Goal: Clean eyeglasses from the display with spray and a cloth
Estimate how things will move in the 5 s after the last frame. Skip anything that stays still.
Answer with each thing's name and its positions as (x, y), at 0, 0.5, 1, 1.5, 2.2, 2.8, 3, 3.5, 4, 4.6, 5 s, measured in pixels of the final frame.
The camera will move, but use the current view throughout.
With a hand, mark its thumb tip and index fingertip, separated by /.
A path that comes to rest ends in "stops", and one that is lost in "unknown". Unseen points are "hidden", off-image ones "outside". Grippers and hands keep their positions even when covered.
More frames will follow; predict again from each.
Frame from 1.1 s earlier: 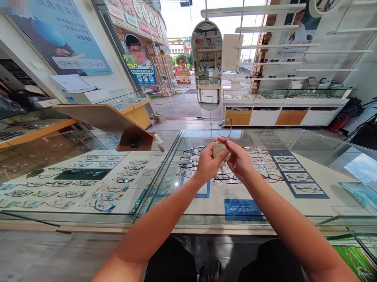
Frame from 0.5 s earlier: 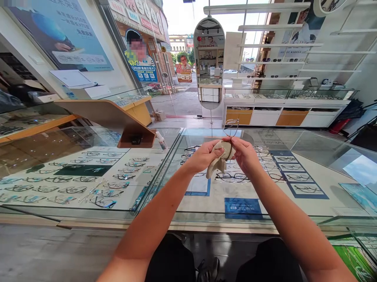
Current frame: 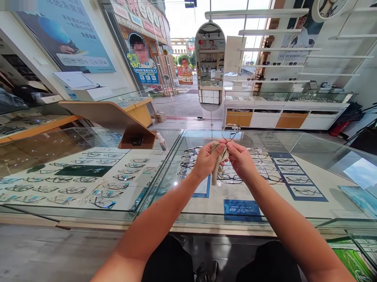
beige cleaning cloth: (218, 161) (219, 159) (216, 158) (188, 174) (156, 192) (159, 189) (158, 191) (137, 192) (136, 190) (136, 192) (135, 194)
left hand: (225, 144)/(226, 145) (229, 153)/(230, 147) (213, 135)/(216, 141) unknown
right hand: (227, 144)/(221, 147) (229, 142)/(224, 143) (237, 138)/(231, 139) (237, 138)/(231, 139) (233, 142)/(228, 143) (230, 144)/(227, 145) (230, 144)/(226, 145) stops

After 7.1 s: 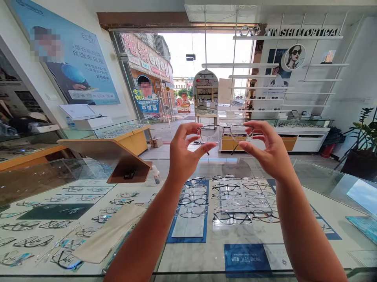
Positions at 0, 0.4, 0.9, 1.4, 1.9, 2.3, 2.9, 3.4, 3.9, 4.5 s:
left hand: (216, 145)/(202, 127) (215, 143)/(202, 126) (212, 139)/(199, 124) (212, 138)/(200, 124) (214, 140)/(201, 128) (214, 141)/(203, 130) (219, 144)/(206, 133) (221, 145)/(207, 134) (215, 142)/(203, 130) (212, 140)/(202, 128)

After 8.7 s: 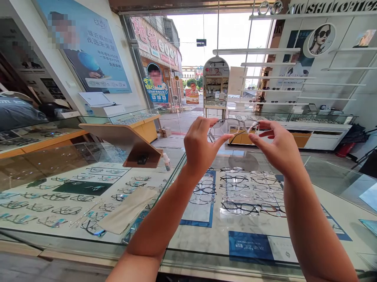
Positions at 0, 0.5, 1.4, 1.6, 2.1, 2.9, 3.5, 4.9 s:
left hand: (232, 134)/(219, 124) (223, 129)/(211, 117) (225, 130)/(213, 117) (227, 132)/(216, 119) (230, 132)/(217, 121) (228, 131)/(215, 114) (222, 132)/(210, 111) (232, 135)/(218, 117)
right hand: (249, 135)/(256, 125) (251, 132)/(257, 117) (258, 126)/(258, 119) (260, 125)/(259, 119) (265, 120)/(260, 123) (266, 120)/(262, 121) (264, 122)/(263, 122) (259, 125)/(259, 121)

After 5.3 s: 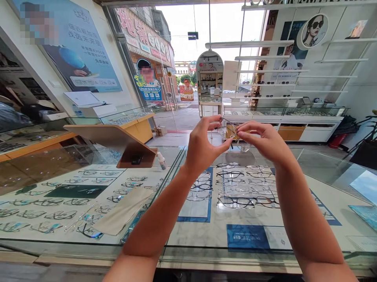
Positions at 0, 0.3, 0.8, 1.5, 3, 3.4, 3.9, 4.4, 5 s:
thin metal-frame eyeglasses: (232, 132) (234, 139) (217, 169) (205, 181) (200, 172) (200, 172) hidden hidden hidden
thin dark-rimmed eyeglasses: hidden hidden hidden hidden (203, 187) (204, 187) (214, 158) (226, 165) (225, 167)
left hand: (230, 141)/(223, 118) (231, 145)/(225, 118) (218, 178)/(218, 179) (196, 190)/(194, 189) (195, 196)/(195, 196) (195, 195)/(195, 196) (213, 157)/(210, 159) (227, 170)/(224, 170) (227, 170)/(225, 171)
right hand: (237, 133)/(237, 137) (238, 139)/(237, 142) (220, 172)/(220, 173) (235, 164)/(250, 178) (227, 168)/(242, 181) (229, 166)/(244, 180) (245, 157)/(254, 171) (227, 169)/(228, 172) (227, 169)/(229, 173)

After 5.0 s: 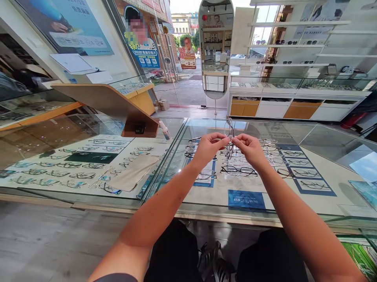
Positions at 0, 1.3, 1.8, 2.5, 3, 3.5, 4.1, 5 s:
thin dark-rimmed eyeglasses: (230, 137) (230, 133) (237, 134) (227, 128) (208, 123) (229, 133) (240, 125) (245, 123)
small white spray bottle: (164, 130) (164, 130) (164, 130) (164, 130) (164, 130) (164, 130) (164, 130) (176, 118)
left hand: (233, 139)/(229, 142) (223, 133)/(219, 136) (228, 134)/(225, 138) (223, 129)/(220, 132) (211, 121)/(209, 126) (231, 138)/(228, 141) (184, 115)/(187, 122) (186, 119)/(182, 122)
right hand: (232, 139)/(233, 144) (244, 132)/(243, 135) (240, 135)/(244, 131) (237, 138)/(239, 133) (240, 136)/(240, 143) (224, 147)/(223, 138) (233, 142)/(231, 135) (240, 137)/(236, 133)

